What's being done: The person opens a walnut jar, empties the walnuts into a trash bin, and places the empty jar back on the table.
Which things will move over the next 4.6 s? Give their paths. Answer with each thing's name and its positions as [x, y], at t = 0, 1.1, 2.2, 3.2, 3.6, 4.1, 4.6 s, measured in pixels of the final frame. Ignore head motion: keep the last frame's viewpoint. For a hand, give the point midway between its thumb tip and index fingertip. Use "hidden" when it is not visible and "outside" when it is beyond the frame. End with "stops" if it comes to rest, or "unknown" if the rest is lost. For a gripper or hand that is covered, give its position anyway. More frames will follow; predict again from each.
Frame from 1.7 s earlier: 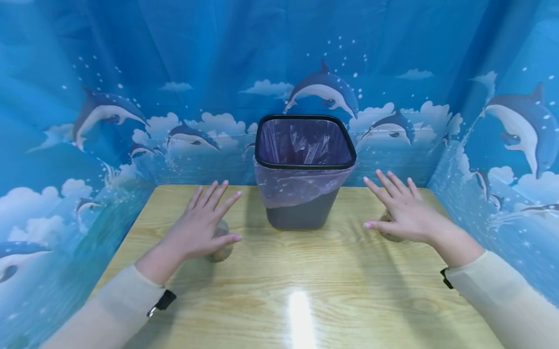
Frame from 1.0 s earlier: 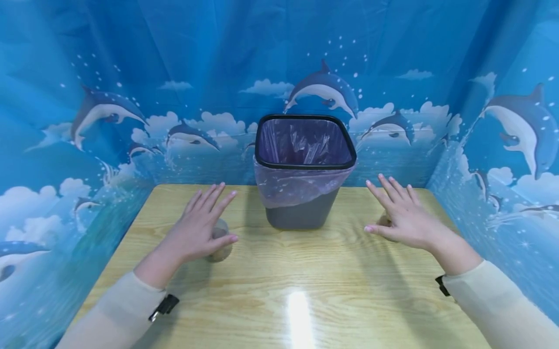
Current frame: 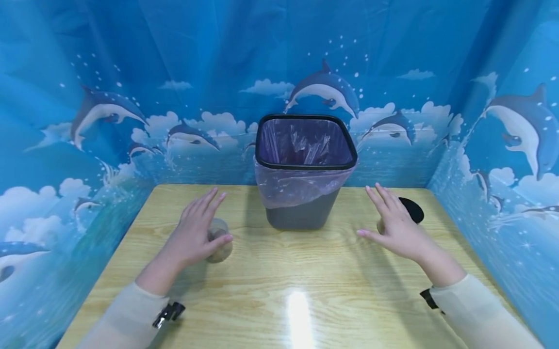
left hand: [228, 214] [215, 216] [210, 219] [207, 227] [208, 229] stops
right hand: [362, 209] [351, 213] [331, 220] [322, 227] [317, 229] [315, 230] [313, 231]

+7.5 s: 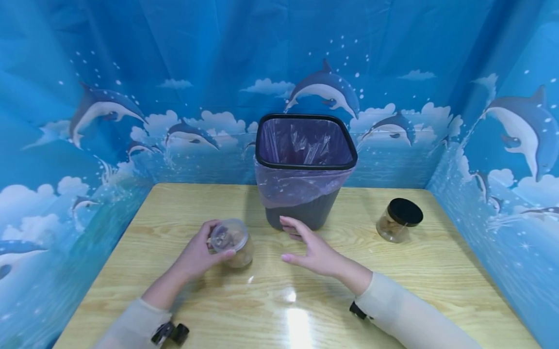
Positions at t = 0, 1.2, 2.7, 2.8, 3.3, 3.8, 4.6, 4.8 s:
clear plastic jar of walnuts: [235, 248] [250, 245] [267, 238] [267, 239] [267, 238] [272, 239] [282, 239] [285, 239]
clear plastic jar lid: [229, 237] [241, 234] [254, 232] [254, 233] [253, 233] [258, 233] [268, 234] [272, 233]
left hand: [227, 236] [239, 234] [252, 234] [251, 234] [251, 233] [256, 233] [266, 235] [269, 235]
right hand: [280, 236] [272, 236] [268, 238] [266, 238] [265, 239] [270, 240] [280, 241] [282, 240]

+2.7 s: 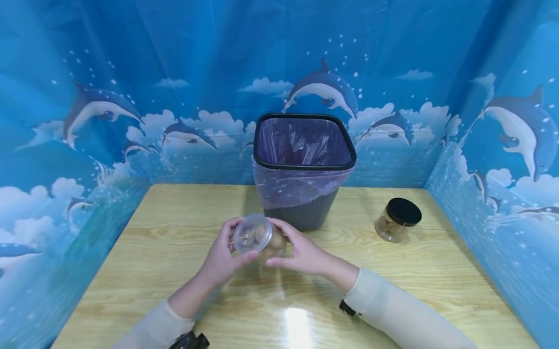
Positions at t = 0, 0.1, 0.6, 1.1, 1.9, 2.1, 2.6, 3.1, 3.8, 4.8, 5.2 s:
clear plastic jar of walnuts: [266, 239] [265, 240] [266, 239] [271, 240] [281, 241] [284, 240] [288, 238] [292, 238] stops
clear plastic jar lid: [252, 234] [252, 234] [252, 234] [257, 234] [267, 235] [270, 234] [274, 233] [278, 233] [282, 233] [280, 236] [280, 237]
left hand: [250, 235] [249, 235] [250, 235] [254, 235] [265, 236] [267, 236] [272, 235] [278, 234] [283, 231] [285, 237] [285, 236]
right hand: [266, 239] [265, 239] [263, 240] [268, 242] [279, 242] [281, 242] [287, 241] [291, 239] stops

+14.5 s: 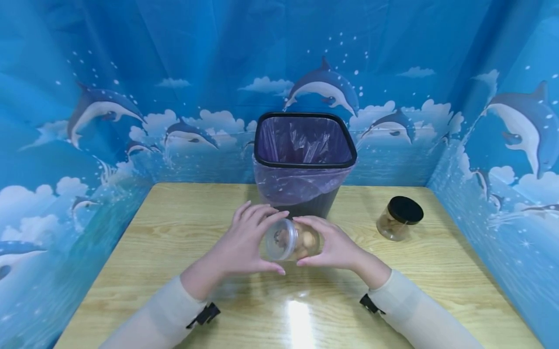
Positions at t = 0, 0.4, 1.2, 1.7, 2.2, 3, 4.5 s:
clear plastic jar lid: [280, 239] [280, 241] [279, 239] [278, 236] [275, 235] [271, 234] [259, 232]
left hand: [286, 242] [284, 246] [284, 239] [281, 235] [280, 232] [277, 231] [265, 228]

